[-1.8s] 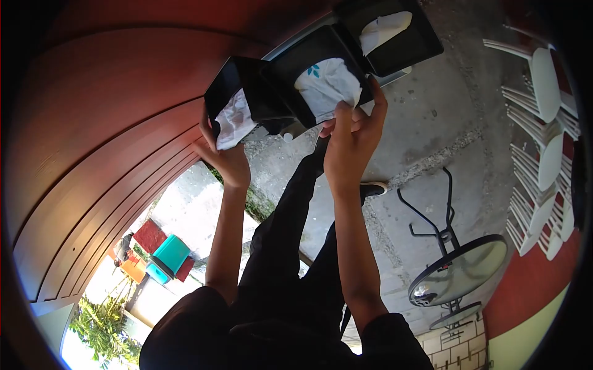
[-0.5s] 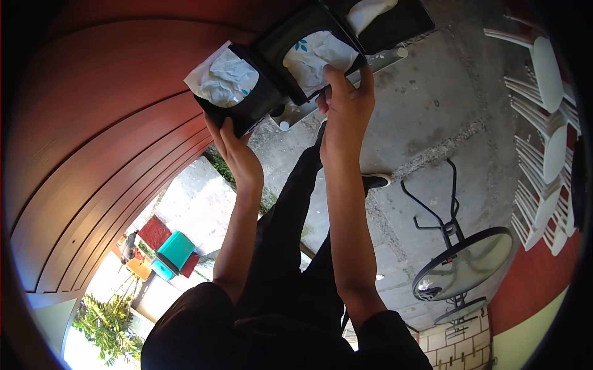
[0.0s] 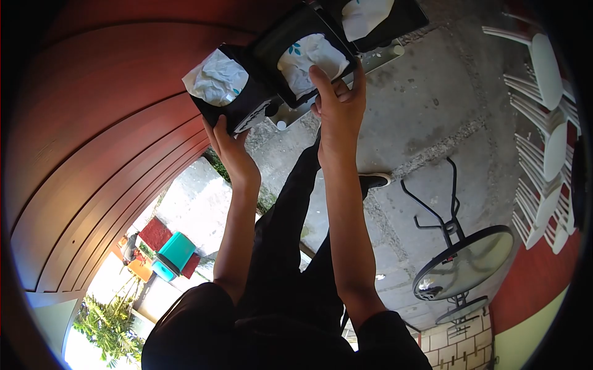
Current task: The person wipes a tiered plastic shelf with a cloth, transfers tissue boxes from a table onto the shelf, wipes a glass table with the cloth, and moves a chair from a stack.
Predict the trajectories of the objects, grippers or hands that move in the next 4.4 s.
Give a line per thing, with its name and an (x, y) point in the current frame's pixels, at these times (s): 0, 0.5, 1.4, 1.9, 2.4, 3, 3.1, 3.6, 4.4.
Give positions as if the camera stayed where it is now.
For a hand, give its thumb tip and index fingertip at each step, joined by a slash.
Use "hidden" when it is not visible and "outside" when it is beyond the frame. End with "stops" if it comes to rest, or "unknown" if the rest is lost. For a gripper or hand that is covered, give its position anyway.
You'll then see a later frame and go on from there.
left hand: (230, 126)/(222, 113) (236, 125)/(213, 111) (223, 130)/(205, 112) (219, 129)/(202, 110) (220, 121)/(197, 103) (357, 217)/(351, 225) (381, 248)/(377, 254) unknown
right hand: (312, 71)/(350, 66) (311, 64)/(351, 65) (314, 66)/(345, 61) (313, 66)/(344, 61) (315, 67)/(349, 64) (366, 179)/(363, 162) (367, 210)/(366, 196) (424, 291)/(425, 290) (434, 289)/(441, 289)

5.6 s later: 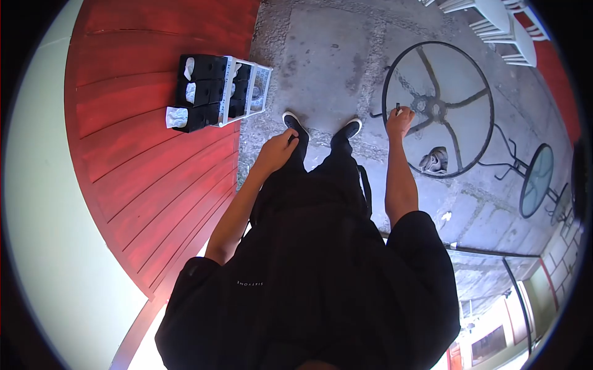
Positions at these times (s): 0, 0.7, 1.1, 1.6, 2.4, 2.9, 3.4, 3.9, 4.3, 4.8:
small white packets: (400, 112) (290, 116) (258, 112) (225, 110) (217, 108) (216, 110) (218, 113) (218, 113) hidden hidden
red and black sachets: (397, 107) (281, 114) (237, 133) (228, 126) (215, 117) (215, 117) hidden hidden hidden hidden
left hand: (298, 141)/(296, 135) (259, 112)/(272, 111) (234, 126)/(242, 120) (222, 122)/(229, 123) (217, 116)/(216, 118) (216, 115)/(215, 116) (215, 124)/(212, 124) (248, 129)/(245, 132) (305, 120)/(297, 118) (384, 141)/(379, 136)
right hand: (396, 108)/(402, 108) (281, 116)/(285, 114) (233, 134)/(233, 129) (221, 116)/(221, 111) (213, 106)/(216, 104) (214, 105)/(219, 99) (232, 119)/(238, 121) (318, 143)/(323, 146) (390, 155)/(398, 153) (427, 160)/(431, 156)

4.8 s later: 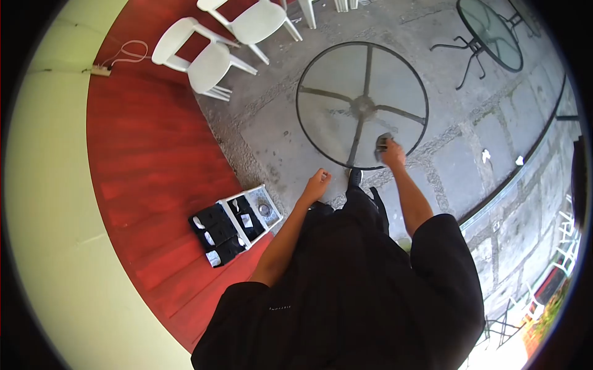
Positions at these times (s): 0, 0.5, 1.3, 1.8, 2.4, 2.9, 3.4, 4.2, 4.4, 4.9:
grey cloth: (384, 146) (350, 176) (446, 207) (519, 204) hidden hidden hidden hidden hidden hidden
left hand: (331, 176)/(328, 176) (344, 174)/(341, 167) (429, 179)/(419, 175) (506, 188)/(506, 174) (566, 123)/(561, 111) unknown
right hand: (385, 150)/(387, 143) (358, 168)/(355, 169) (468, 222)/(464, 215) (536, 208)/(532, 207) unknown

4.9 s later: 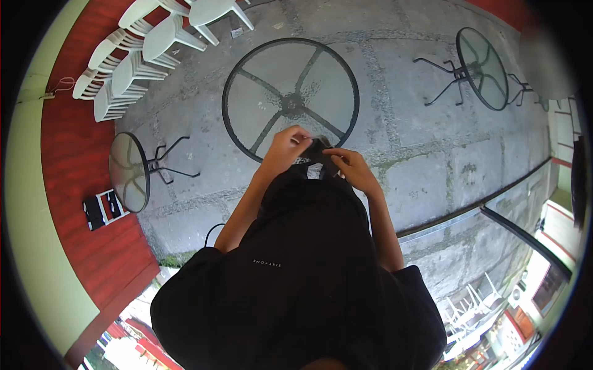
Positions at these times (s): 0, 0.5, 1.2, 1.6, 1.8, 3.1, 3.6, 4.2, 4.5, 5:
grey cloth: (318, 154) (332, 144) (297, 125) (308, 124) stops
left hand: (310, 143)/(309, 139) (338, 155)/(330, 142) (282, 159)/(277, 153) (179, 187)/(184, 192) (158, 189)/(162, 193) (137, 37)/(142, 37) (139, 14)/(143, 14) (179, 16)/(180, 20) (187, 13)/(185, 17) (193, 6)/(191, 13)
right hand: (333, 157)/(328, 152) (338, 135)/(336, 130) (330, 135)/(335, 130) (205, 166)/(206, 164) (160, 173)/(162, 170) (55, 87)/(50, 89) (72, 27)/(70, 26) outside/(215, 1) outside outside

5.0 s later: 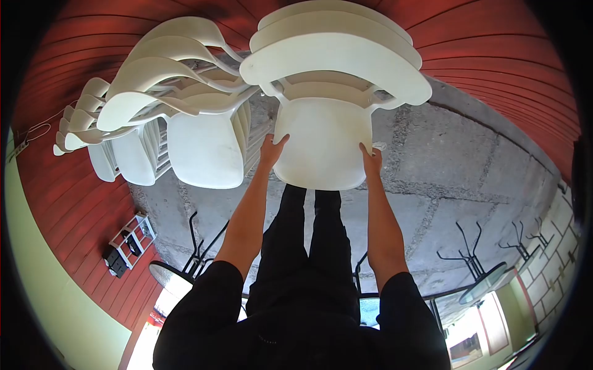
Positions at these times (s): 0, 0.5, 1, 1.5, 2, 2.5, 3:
white plastic chair: (323, 128) (325, 132) (334, 175) (385, 229) (466, 272) (487, 279) (521, 270)
left hand: (289, 135)/(278, 137) (287, 137)/(279, 143) (280, 198)/(274, 184) (331, 293)/(327, 271) (455, 323)/(463, 310) (493, 309)/(497, 299) (535, 279)/(537, 272)
right hand: (360, 144)/(368, 150) (366, 148)/(374, 158) (388, 219)/(394, 228) (420, 307)/(424, 300) (455, 332)/(459, 324) (467, 325)/(466, 323) (507, 308)/(503, 309)

